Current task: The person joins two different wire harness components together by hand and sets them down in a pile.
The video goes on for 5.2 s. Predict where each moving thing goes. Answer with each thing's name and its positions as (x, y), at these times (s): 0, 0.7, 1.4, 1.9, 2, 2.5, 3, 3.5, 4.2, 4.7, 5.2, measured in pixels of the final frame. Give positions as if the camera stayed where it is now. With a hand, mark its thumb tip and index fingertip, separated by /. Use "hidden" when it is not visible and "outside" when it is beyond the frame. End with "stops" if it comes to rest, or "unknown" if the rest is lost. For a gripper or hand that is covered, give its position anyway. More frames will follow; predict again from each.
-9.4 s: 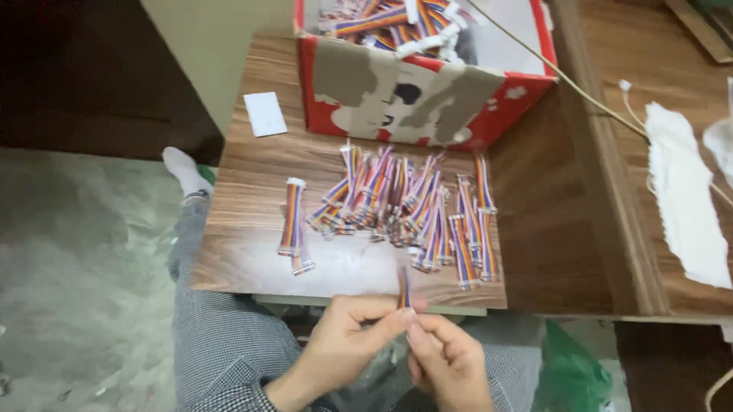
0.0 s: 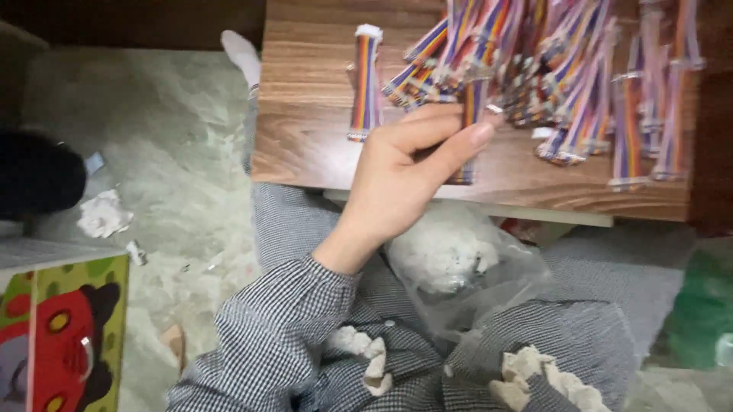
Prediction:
rainbow ribbon cable: (471, 128) (564, 157) (579, 245) (586, 272) (575, 268) (532, 192) (555, 243) (563, 251) (539, 243) (580, 238) (575, 236)
small white connector housing: hidden hidden hidden hidden hidden (617, 225) (605, 220) (551, 231) (551, 241) (567, 238) (569, 236)
left hand: (481, 140)/(484, 146) (566, 166)/(576, 170) (624, 221)/(633, 232) (613, 252)/(610, 275) (600, 245)/(597, 262) (537, 204)/(542, 207) (549, 256)/(555, 265) (554, 266)/(564, 273) (556, 262)/(567, 265) (568, 245)/(549, 275) (564, 248)/(547, 272)

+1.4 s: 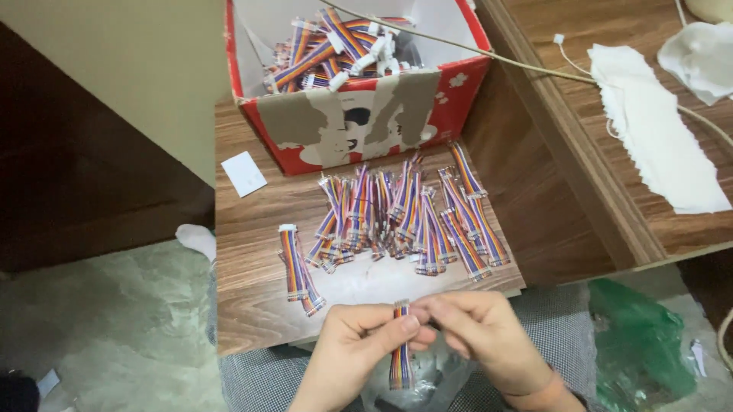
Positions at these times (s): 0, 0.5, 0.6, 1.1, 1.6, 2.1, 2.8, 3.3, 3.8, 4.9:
rainbow ribbon cable: (401, 344) (406, 362) (403, 360) (381, 314) (399, 345) (400, 350) (379, 352) (395, 342) stops
small white connector housing: hidden hidden hidden (435, 319) (437, 315) (401, 336) (405, 342) (416, 336) (413, 335) (408, 337)
left hand: (412, 323)/(428, 326) (424, 341)/(434, 355) (422, 338)/(430, 348) (389, 320)/(400, 318) (403, 354)/(413, 358) (403, 361)/(413, 363) (397, 359)/(409, 357) (396, 346)/(395, 370) (396, 348)/(396, 368) (396, 350)/(388, 370)
right hand: (433, 311)/(413, 315) (425, 317)/(401, 322) (422, 314)/(401, 318) (437, 297)/(405, 269) (442, 301)/(406, 296) (411, 325)/(391, 335) (413, 347)/(391, 340) (428, 342)/(410, 332) (425, 338)/(408, 329) (417, 344)/(407, 335)

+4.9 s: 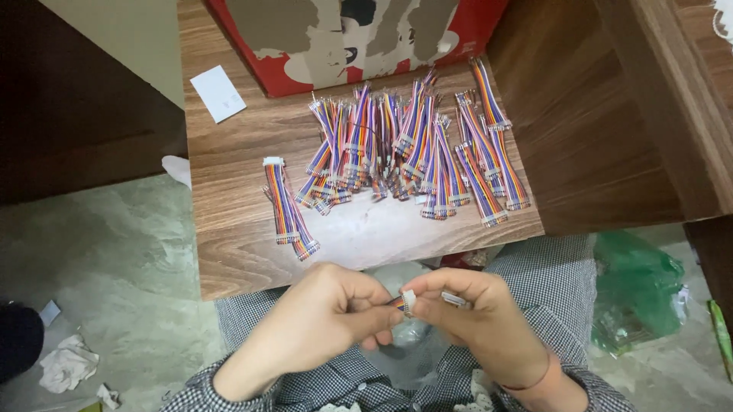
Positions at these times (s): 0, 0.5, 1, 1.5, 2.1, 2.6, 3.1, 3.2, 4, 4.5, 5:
rainbow ribbon cable: (392, 304) (388, 300) (385, 297) (266, 217) stops
rainbow ribbon cable: (480, 185) (480, 185) (480, 185) (470, 185) (430, 248) (407, 255) (404, 333) (396, 336) (382, 306) (399, 321) (391, 321)
small white connector housing: (409, 300) (407, 291) (400, 297) (262, 186) (292, 179) stops
small white connector housing: hidden hidden hidden hidden hidden hidden hidden hidden (431, 277) (415, 306) (419, 312)
left hand: (395, 317)/(386, 339) (383, 314)/(381, 336) (378, 304)/(371, 324) (264, 208)/(265, 206) (422, 273)/(440, 254) (421, 281)/(446, 278) (421, 307)/(430, 325) (421, 314)/(427, 331) (398, 312)/(414, 314) (405, 332)/(417, 339) (391, 331)/(394, 347)
right hand: (418, 306)/(407, 295) (412, 303)/(403, 290) (404, 307)/(395, 290) (473, 230)/(495, 208) (463, 273)/(463, 284) (425, 308)/(407, 303) (442, 284)/(419, 278) (429, 297)/(413, 286) (440, 288)/(415, 259) (427, 307)/(409, 299) (430, 312)/(411, 305)

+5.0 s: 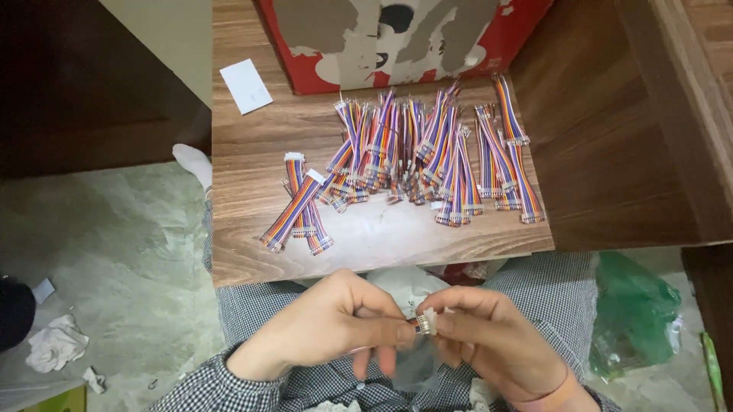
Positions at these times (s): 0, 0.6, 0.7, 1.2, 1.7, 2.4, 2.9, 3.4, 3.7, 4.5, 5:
rainbow ribbon cable: (409, 325) (412, 323) (412, 323) (409, 318) (411, 316) (406, 311) (402, 291) (300, 212) (306, 208) (297, 216) (297, 216)
rainbow ribbon cable: (523, 184) (523, 184) (523, 184) (523, 184) (523, 184) (523, 184) (523, 184) (515, 186) (525, 185) (417, 252) (398, 295)
small white connector housing: (429, 319) (430, 320) (429, 320) (426, 318) (426, 316) (419, 312) (418, 292) (302, 176) (307, 173) (299, 177) (299, 177)
left hand: (407, 335)/(409, 351) (410, 335)/(406, 353) (410, 335)/(404, 352) (409, 331)/(402, 348) (404, 326)/(398, 348) (399, 320)/(391, 339) (394, 296)/(398, 304) (302, 205)/(287, 172) (324, 216)/(319, 187) (427, 266)/(440, 278) (413, 278)/(432, 283)
right hand: (441, 320)/(422, 312) (444, 319)/(423, 308) (444, 320)/(422, 307) (432, 325)/(422, 312) (433, 322)/(425, 310) (423, 326)/(416, 308) (445, 299)/(434, 283) (512, 221)/(538, 205) (553, 222)/(553, 215) (436, 300)/(427, 292) (453, 297)/(434, 293)

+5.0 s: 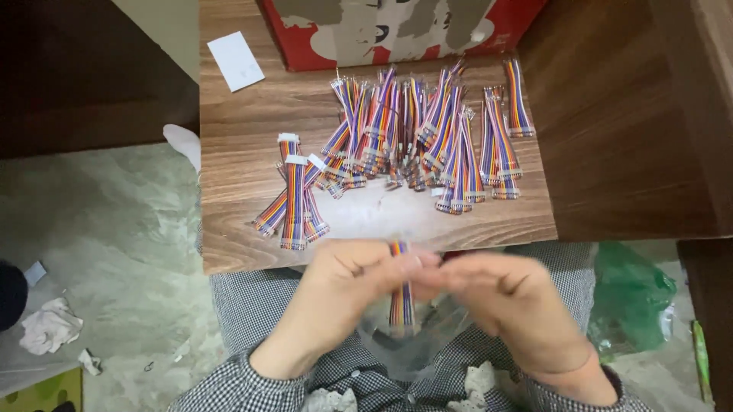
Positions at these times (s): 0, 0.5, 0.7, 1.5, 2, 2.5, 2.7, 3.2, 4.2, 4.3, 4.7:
rainbow ribbon cable: (401, 287) (405, 326) (401, 297) (415, 303) (410, 300) (406, 305) (377, 318) (373, 324) (372, 318) (372, 320) (403, 299)
small white connector housing: hidden hidden (464, 288) (427, 282) (427, 281) (426, 298) (429, 295) (427, 297) (426, 296) (426, 301) (421, 296)
left hand: (416, 268)/(435, 272) (434, 302)/(438, 322) (421, 280)/(435, 286) (419, 318)/(424, 332) (414, 313)/(424, 320) (412, 320)/(412, 337) (408, 318)/(405, 333) (409, 316)/(403, 334) stops
right hand: (455, 286)/(436, 281) (440, 276)/(424, 276) (460, 260)/(431, 240) (441, 290)/(419, 268) (448, 288)/(428, 270) (438, 305)/(421, 288) (444, 299)/(427, 286) (439, 303)/(424, 289) (441, 304)/(423, 289) (441, 303)/(424, 289) (428, 307)/(418, 290)

